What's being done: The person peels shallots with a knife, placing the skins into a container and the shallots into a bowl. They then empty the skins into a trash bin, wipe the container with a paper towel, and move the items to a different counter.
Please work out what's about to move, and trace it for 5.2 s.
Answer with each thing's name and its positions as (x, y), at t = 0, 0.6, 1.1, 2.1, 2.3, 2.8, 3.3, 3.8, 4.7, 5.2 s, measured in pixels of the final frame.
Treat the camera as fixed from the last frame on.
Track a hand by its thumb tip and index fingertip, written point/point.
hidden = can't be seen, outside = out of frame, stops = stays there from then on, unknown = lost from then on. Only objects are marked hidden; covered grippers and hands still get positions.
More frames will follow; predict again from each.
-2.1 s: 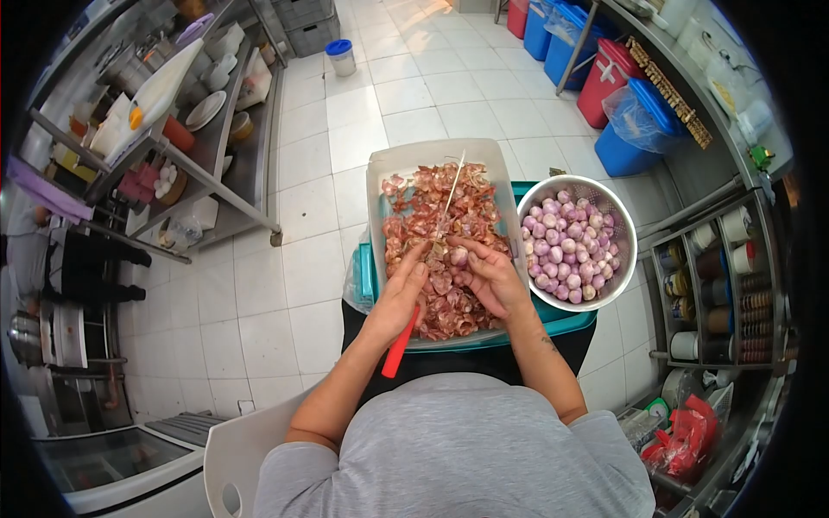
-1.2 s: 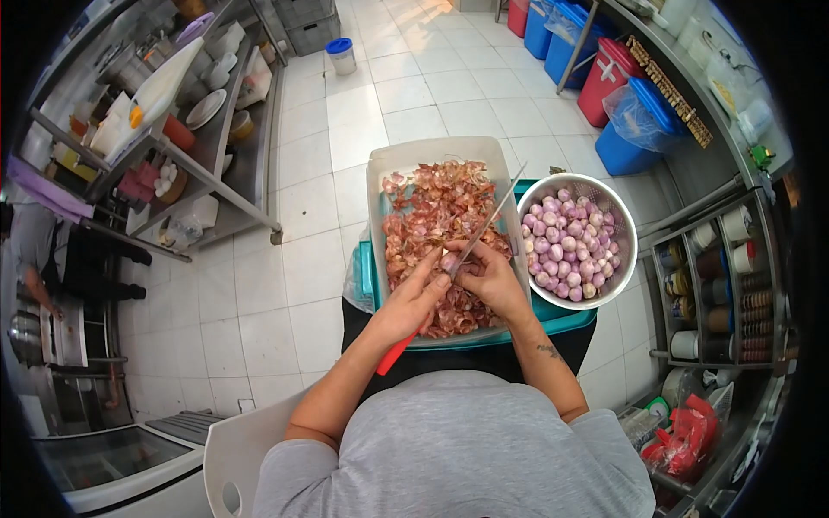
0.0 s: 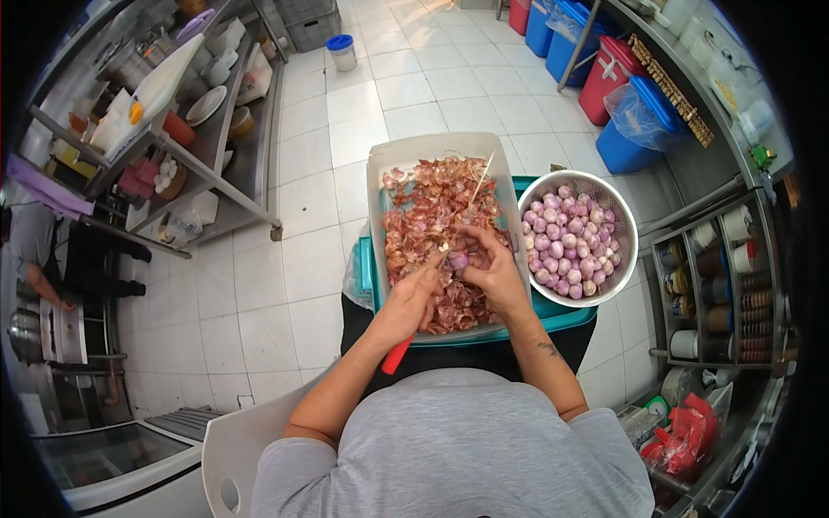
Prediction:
red-handled kitchen knife: (448, 253) (455, 270) (433, 255) (455, 261) (460, 264) (456, 258) (439, 253) (452, 263) (451, 260) (411, 257)
left hand: (433, 270)/(444, 255) (449, 281)/(445, 241) (420, 263)/(435, 251) (443, 279)/(439, 253) (451, 277)/(444, 245) (450, 275)/(444, 249) (430, 259)/(434, 245) (444, 278)/(437, 254) (444, 270)/(440, 251) (403, 253)/(417, 247)
right hand: (459, 269)/(458, 227) (459, 274)/(462, 222) (465, 259)/(460, 237) (469, 248)/(465, 236) (466, 251)/(465, 240) (459, 254)/(461, 243) (460, 257)/(456, 244) (465, 250)/(460, 236) (462, 254)/(462, 241) (468, 256)/(457, 246)

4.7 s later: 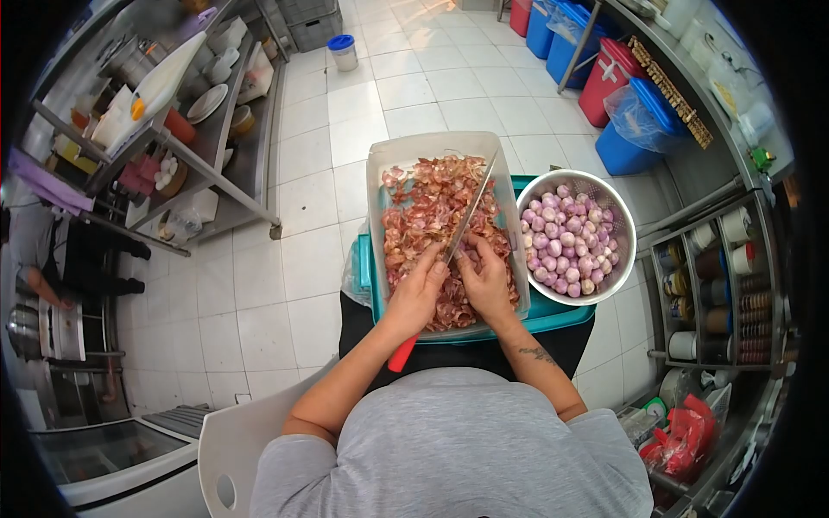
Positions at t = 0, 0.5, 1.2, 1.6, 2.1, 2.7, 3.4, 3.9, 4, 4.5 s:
red-handled kitchen knife: (449, 256) (410, 253) (452, 265) (446, 262) (449, 259) (435, 254) (440, 263) (437, 267) (434, 279) (419, 301)
purple shallot: (459, 255) (461, 252) hidden hidden hidden (458, 241) (460, 241) (485, 231) (501, 223) (504, 216)
left hand: (442, 267)/(439, 248) (402, 249)/(416, 243) (440, 274)/(436, 243) (437, 277)/(432, 251) (444, 272)/(438, 249) (428, 270)/(428, 252) (428, 271)/(438, 259) (432, 286)/(428, 253) (431, 295)/(425, 261) (420, 320)/(411, 281)
right hand: (460, 251)/(460, 238) (466, 253)/(455, 243) (462, 254)/(457, 238) (464, 252)/(458, 235) (458, 258)/(454, 245) (471, 246)/(463, 229) (472, 245)/(466, 229) (485, 237)/(481, 221) (498, 230)/(494, 216) (512, 217)/(503, 206)

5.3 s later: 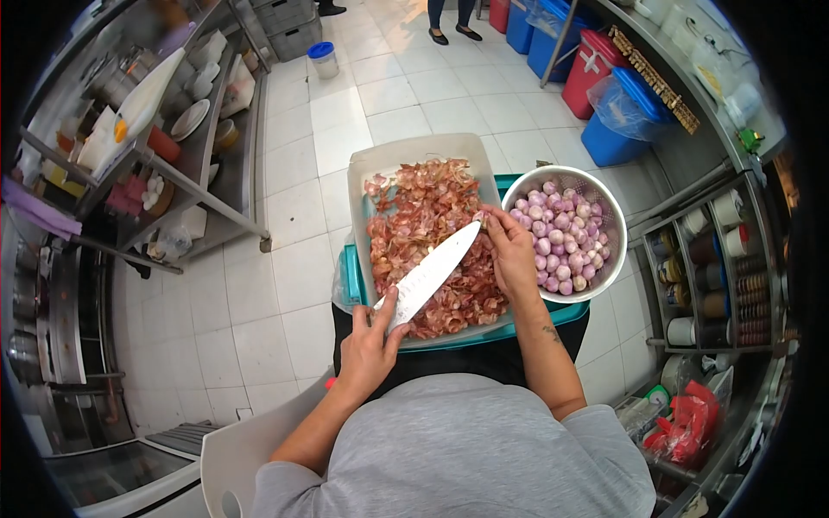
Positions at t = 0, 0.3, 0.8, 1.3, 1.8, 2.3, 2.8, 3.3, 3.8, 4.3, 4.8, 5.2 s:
red-handled kitchen knife: (400, 311) (398, 307) (394, 304) (390, 308) (370, 314) (323, 320) (348, 292) (344, 285) stops
purple shallot: (479, 218) (480, 218) (479, 218) (483, 221) (487, 222) (573, 204) hidden hidden hidden hidden hidden hidden
left hand: (405, 329)/(394, 291) (403, 328)/(390, 290) (396, 324)/(382, 290) (395, 327)/(382, 291) (376, 334)/(366, 295) (328, 344)/(317, 301) (352, 314)/(340, 283) (348, 305)/(337, 276) (347, 305)/(333, 273) stops
right hand: (491, 218)/(480, 208) (489, 216)/(476, 208) (490, 216)/(476, 209) (496, 213)/(479, 216) (494, 226)/(487, 210) (578, 212)/(582, 193) (428, 250)/(407, 221) (421, 211)/(424, 198) (420, 211)/(418, 194) (431, 247)/(405, 218) (424, 202)/(411, 171) (403, 233)/(395, 219)

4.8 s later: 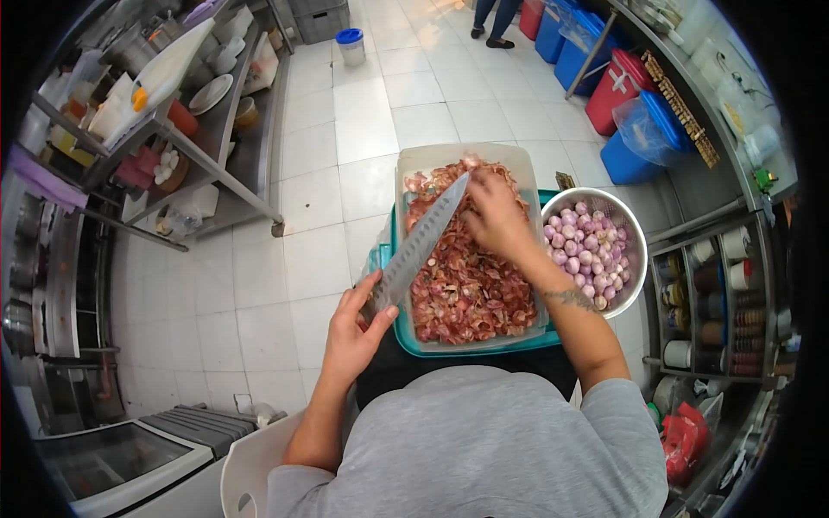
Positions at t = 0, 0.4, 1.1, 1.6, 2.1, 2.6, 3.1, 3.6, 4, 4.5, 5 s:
red-handled kitchen knife: (387, 289) (386, 290) (386, 283) (383, 282) (386, 283) (389, 286) (390, 287) (400, 291) (403, 293) (407, 294) (433, 291)
left hand: (394, 311)/(378, 275) (388, 310)/(377, 273) (392, 306)/(373, 272) (384, 308)/(369, 272) (389, 307)/(373, 273) (388, 310)/(375, 274) (393, 311)/(377, 277) (398, 315)/(386, 280) (403, 317)/(390, 281) (419, 321)/(404, 292) (437, 304)/(433, 281)
right hand: (472, 211)/(465, 180) (444, 239)/(436, 224) (486, 287)/(490, 248) (463, 256)/(459, 217) (470, 271)/(453, 258) (450, 297)/(422, 277) (481, 276)/(462, 260) (494, 310)/(483, 277) (489, 269)/(488, 235) (497, 274)/(499, 264) (504, 295)/(497, 281)

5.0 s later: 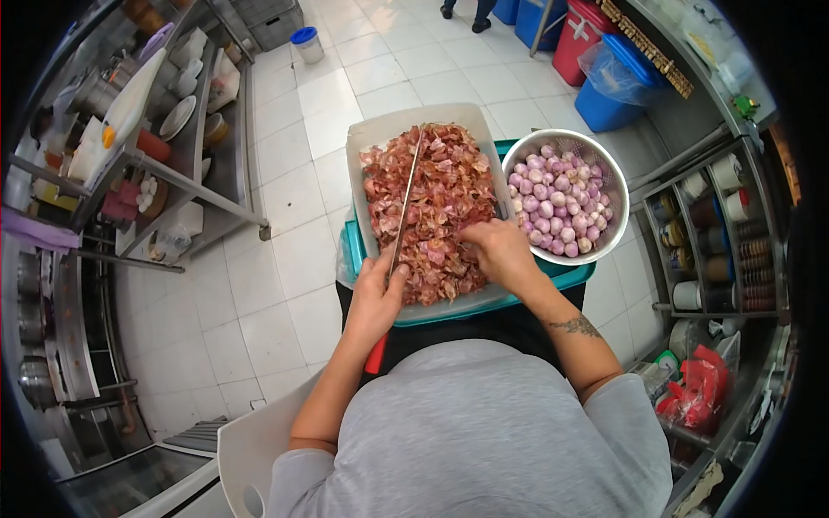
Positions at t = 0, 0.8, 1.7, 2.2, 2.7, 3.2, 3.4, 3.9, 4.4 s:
red-handled kitchen knife: (396, 256) (408, 245) (553, 208) (564, 217) (548, 201) (594, 199) (591, 202) (588, 203) (584, 189)
left hand: (401, 268)/(395, 246) (415, 263)/(415, 238) (561, 226)/(557, 192) (556, 254)/(565, 218) (561, 231)/(560, 201) (530, 217)/(524, 213) (527, 218)/(522, 215) (517, 183)/(520, 170) (443, 212)/(435, 209)
right hand: (472, 250)/(462, 236) (471, 256)/(456, 235) (604, 218)/(607, 205) (590, 234)/(580, 232) (574, 248)/(543, 252) (601, 253)/(586, 262) (605, 246)/(592, 255) (615, 247)/(628, 243) (583, 197)/(586, 193)

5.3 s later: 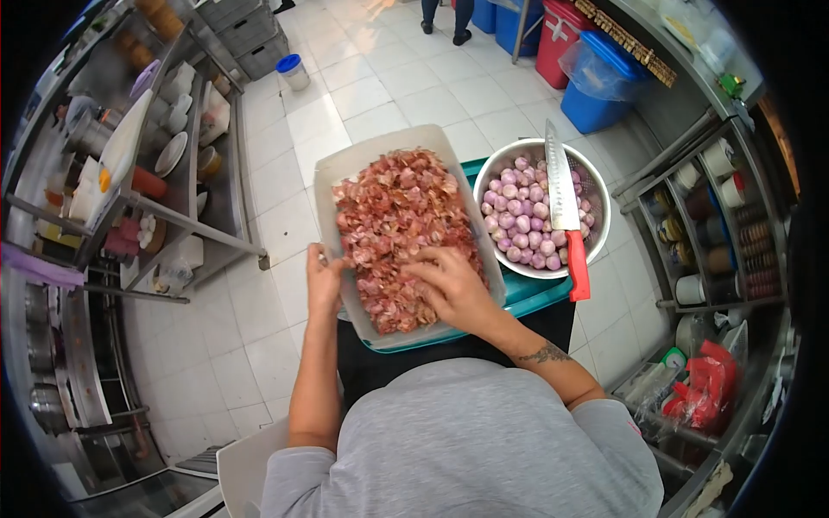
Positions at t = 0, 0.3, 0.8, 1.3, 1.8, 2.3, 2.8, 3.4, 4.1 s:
translucent plastic container of shallot skins: (407, 234) (331, 227) (301, 214) (306, 200) (279, 224) (283, 227) (266, 254) (227, 280) (179, 298)
left hand: (344, 259)/(332, 250) (270, 260)/(256, 255) (249, 251)/(236, 250) (248, 227)/(237, 222) (224, 256)/(212, 252) (226, 255)/(215, 249) (210, 289)/(198, 282) (161, 320)/(168, 324) (161, 315)/(160, 308)
right hand: (423, 287)/(413, 272) (495, 240)/(491, 223) (452, 235)/(453, 229) (449, 225)/(452, 230) (455, 230)/(457, 235) (452, 228)/(454, 232) (348, 223)/(352, 232) (242, 262)/(251, 254) (180, 269)/(186, 256)

